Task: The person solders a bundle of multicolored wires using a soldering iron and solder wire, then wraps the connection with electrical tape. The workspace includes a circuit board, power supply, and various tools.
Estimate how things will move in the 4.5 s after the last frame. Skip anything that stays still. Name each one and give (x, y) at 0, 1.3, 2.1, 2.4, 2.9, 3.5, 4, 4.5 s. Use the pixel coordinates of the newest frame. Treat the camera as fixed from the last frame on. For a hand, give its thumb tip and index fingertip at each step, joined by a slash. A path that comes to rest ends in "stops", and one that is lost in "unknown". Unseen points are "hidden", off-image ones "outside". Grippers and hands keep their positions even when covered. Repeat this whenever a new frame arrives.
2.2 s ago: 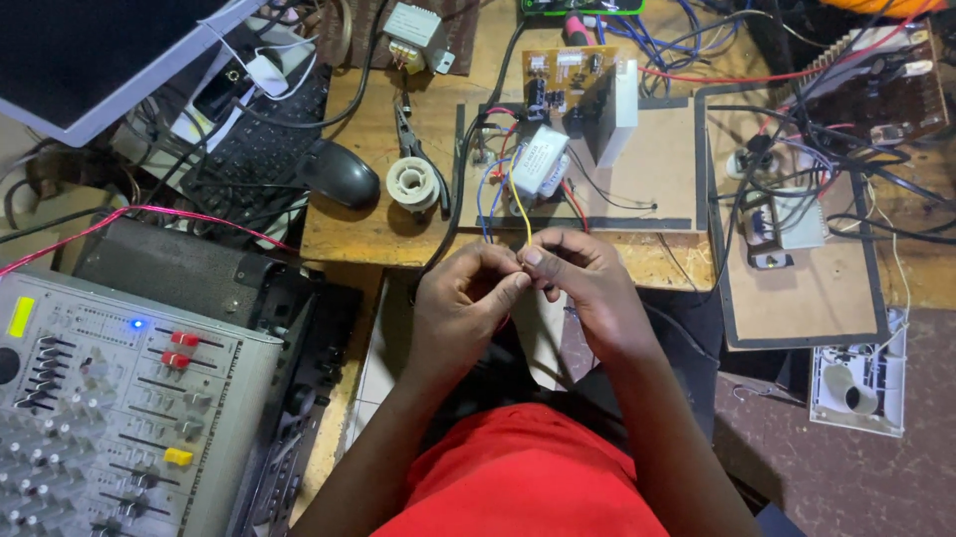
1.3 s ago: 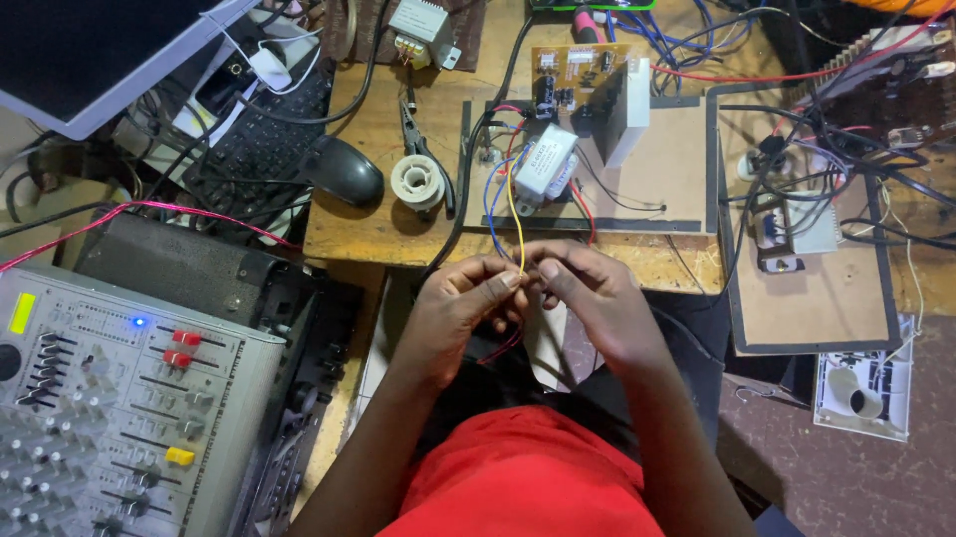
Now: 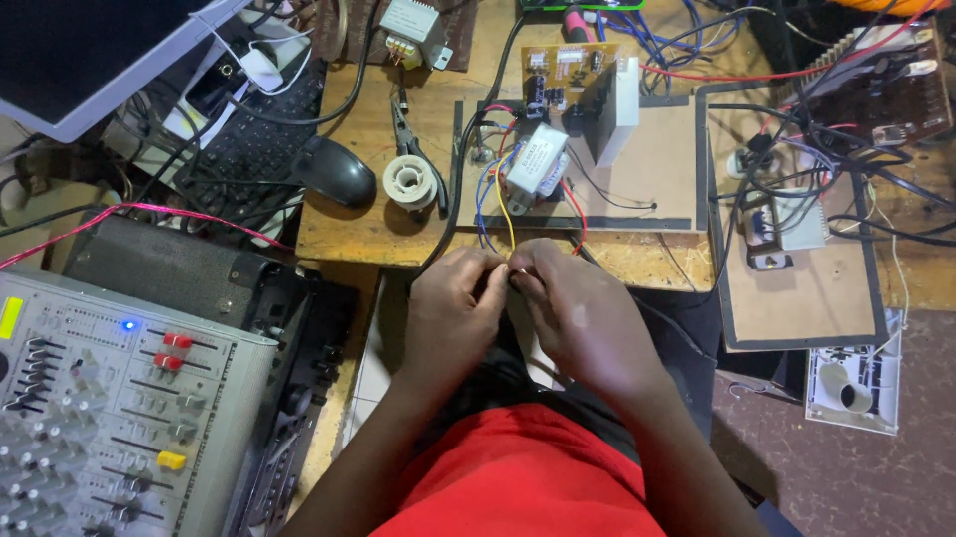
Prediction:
black electrical tape roll: hidden (549, 266) (503, 230) (522, 212) (589, 278) (581, 249) (555, 269) (560, 262)
bundle of multicolored wires: (511, 245) (522, 212) (507, 199) (502, 202) (549, 245) (542, 229) (542, 229) (539, 222)
left hand: (504, 267)/(509, 267) (508, 257)/(510, 256) (509, 253)/(514, 245) (533, 264)/(534, 264) (540, 270)/(551, 264) (567, 239)/(558, 230) (559, 238)/(555, 233) (561, 232)/(555, 226)
right hand: (521, 283)/(515, 265) (518, 251)/(519, 246) (531, 228)/(513, 208) (529, 233)/(514, 171) (597, 291)/(593, 269) (572, 266)/(563, 235) (561, 258)/(569, 244) (556, 272)/(579, 259)

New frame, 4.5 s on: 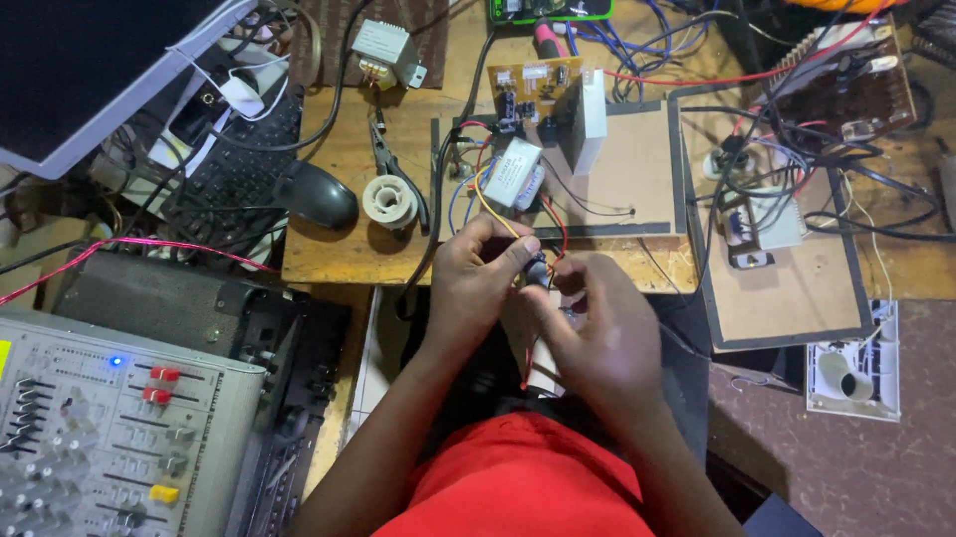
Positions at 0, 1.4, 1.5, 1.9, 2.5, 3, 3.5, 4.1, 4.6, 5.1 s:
black electrical tape roll: (538, 273) (556, 275) (551, 272) (542, 268) (528, 254) (535, 260) hidden hidden (581, 266) (587, 263)
bundle of multicolored wires: (515, 234) (525, 241) (519, 240) (517, 231) (507, 226) (511, 235) (496, 222) (493, 223) (509, 239) (514, 248)
left hand: (538, 243)/(532, 237) (538, 264)/(532, 250) (531, 259)/(525, 253) (529, 249)/(522, 242) (516, 242)/(520, 240) (525, 250)/(523, 259) (498, 231)/(517, 250) (515, 250)/(521, 263) (528, 251)/(529, 271) (527, 260)/(525, 251)
right hand: (534, 284)/(556, 270) (528, 278)/(533, 241) (526, 282)/(530, 250) (536, 269)/(534, 249) (519, 263)/(517, 235) (520, 264)/(519, 236) (519, 257)/(510, 239) (524, 245)/(521, 231) (549, 249)/(541, 230) (559, 255)/(560, 243)

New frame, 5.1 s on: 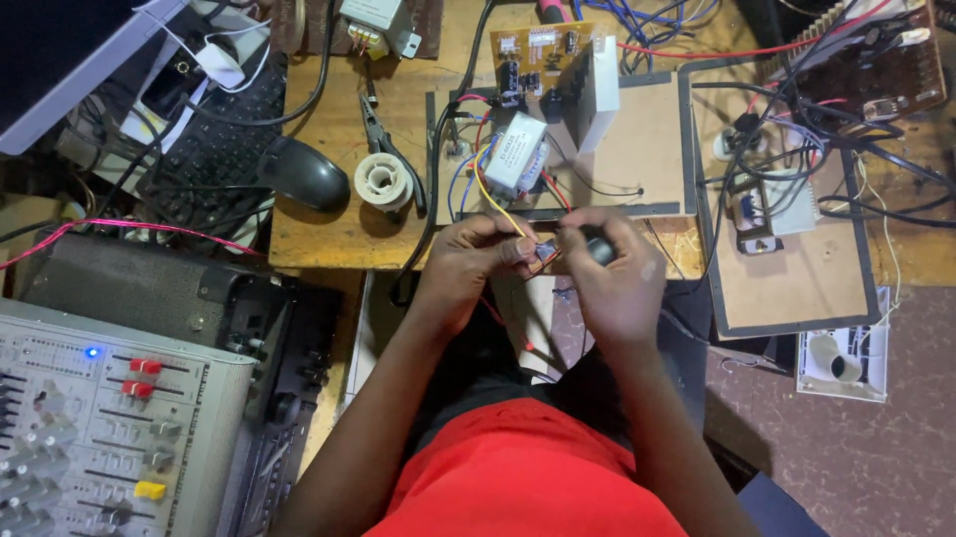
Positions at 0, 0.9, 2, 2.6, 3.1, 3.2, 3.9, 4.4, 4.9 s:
black electrical tape roll: (596, 248) (587, 264) (567, 267) (582, 280) (597, 294) (566, 299) (547, 299) (546, 302) (564, 303)
bundle of multicolored wires: (518, 231) (517, 223) (526, 228) (535, 241) (496, 238) (498, 243) (494, 251) (492, 254) (517, 258)
left hand: (532, 244)/(530, 234) (532, 235)/(523, 228) (538, 234)/(538, 233) (466, 235)/(479, 229) (494, 247)/(495, 244) (496, 254)/(500, 252) (510, 283)/(501, 266) (497, 285)/(503, 258) (524, 285)/(525, 263)
right hand: (566, 239)/(568, 226) (540, 260)/(546, 244) (547, 246)/(544, 250) (585, 240)/(571, 257) (561, 277)/(546, 264) (535, 279)/(524, 259) (505, 293)/(507, 263) (504, 301)/(501, 281) (526, 296)/(526, 306)

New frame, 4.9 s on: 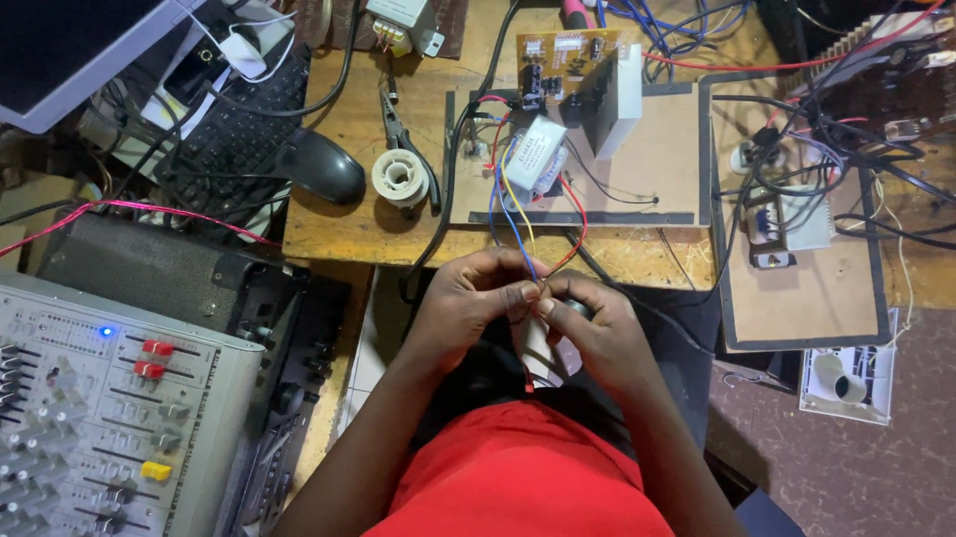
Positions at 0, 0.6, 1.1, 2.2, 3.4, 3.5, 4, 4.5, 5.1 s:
black electrical tape roll: (575, 309) (590, 297) (533, 280) (628, 308) (527, 306) (523, 304) (523, 266) hidden hidden
bundle of multicolored wires: (530, 261) (531, 263) (520, 243) (516, 262) (505, 256) (502, 257) (509, 249) (505, 250) (511, 239)
left hand: (536, 288)/(538, 267) (535, 296)/(541, 274) (536, 271)/(541, 251) (518, 297)/(527, 289) (503, 284)/(510, 275) (495, 277)/(505, 273) (504, 285)/(512, 273) (493, 285)/(499, 267) (504, 284)/(509, 258)
right hand: (538, 300)/(536, 309) (550, 310)/(576, 262) (556, 291)/(559, 272) (645, 275)/(645, 264) (514, 317)/(508, 275) (511, 316)/(505, 278) (514, 296)/(508, 277) (514, 285)/(502, 276) (511, 286)/(522, 269)

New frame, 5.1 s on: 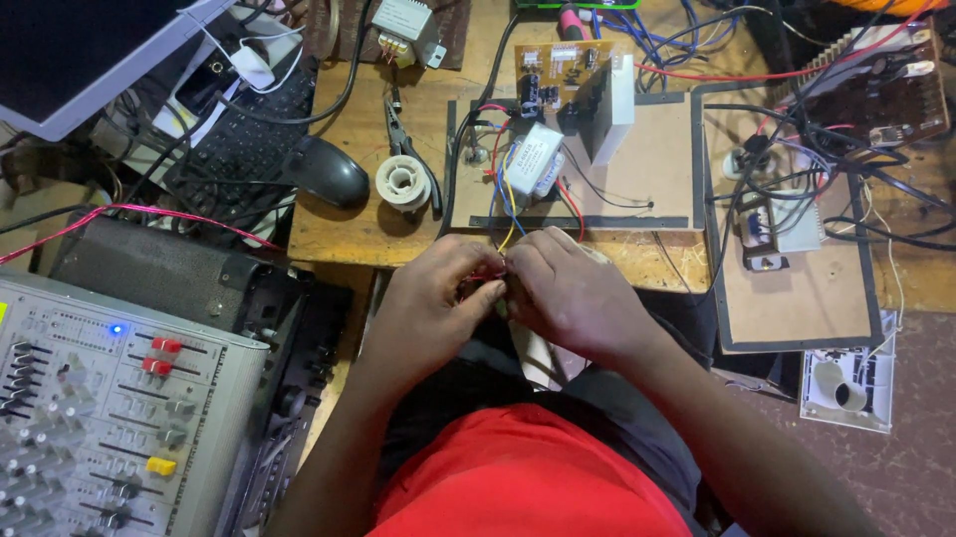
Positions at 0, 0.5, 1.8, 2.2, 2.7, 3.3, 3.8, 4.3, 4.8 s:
black electrical tape roll: hidden (514, 252) (568, 293) (581, 284) (578, 269) (583, 261) (561, 263) (554, 281) (563, 298)
bundle of multicolored wires: (509, 239) (504, 237) (536, 253) (546, 249) stops
left hand: (502, 282)/(507, 257) (516, 283)/(524, 275) (534, 277)/(543, 276) (548, 275)/(550, 273) (549, 269)/(543, 259) (569, 265)/(569, 240) (560, 260)/(553, 243) (554, 263)/(551, 251) (550, 262)/(546, 255)
right hand: (510, 285)/(520, 268) (538, 232)/(535, 219) (571, 305)/(564, 299) (587, 293)/(568, 281) (588, 286)/(565, 264) (581, 262)/(567, 241) (566, 282)/(576, 257) (582, 260)/(589, 244) (583, 292)/(597, 280)

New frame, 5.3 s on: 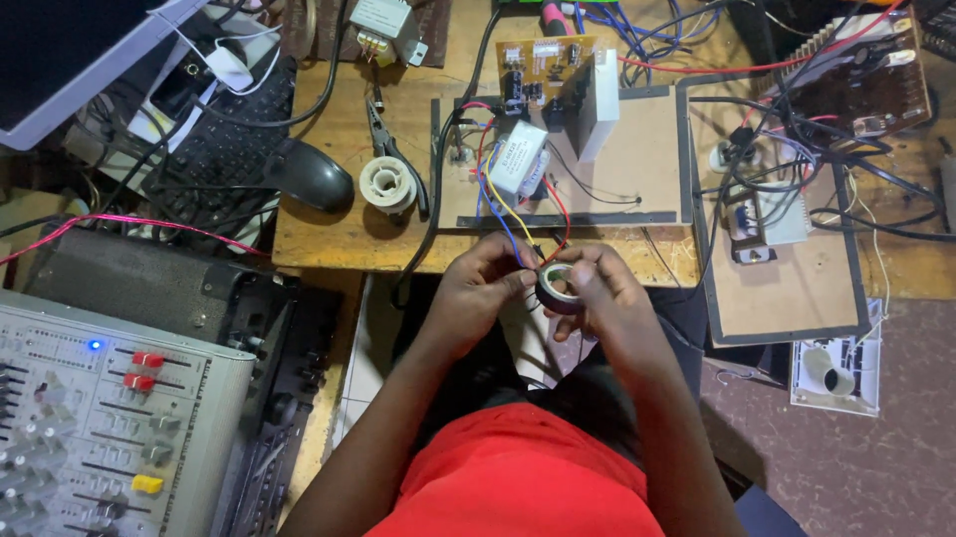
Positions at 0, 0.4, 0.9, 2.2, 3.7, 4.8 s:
black electrical tape roll: (560, 288) (564, 279) (551, 282) hidden hidden (597, 294)
bundle of multicolored wires: (524, 249) (525, 247) (519, 252) (525, 227) (533, 226) (543, 252)
left hand: (539, 278)/(534, 267) (533, 270)/(521, 252) (528, 275)/(530, 271) (532, 253)/(542, 267) (533, 258)/(536, 270) (548, 275)/(541, 268)
right hand: (573, 274)/(564, 258) (552, 279)/(553, 251) (547, 280)/(542, 248) (535, 268)/(545, 256) (575, 245)/(563, 253) (555, 278)/(563, 268)

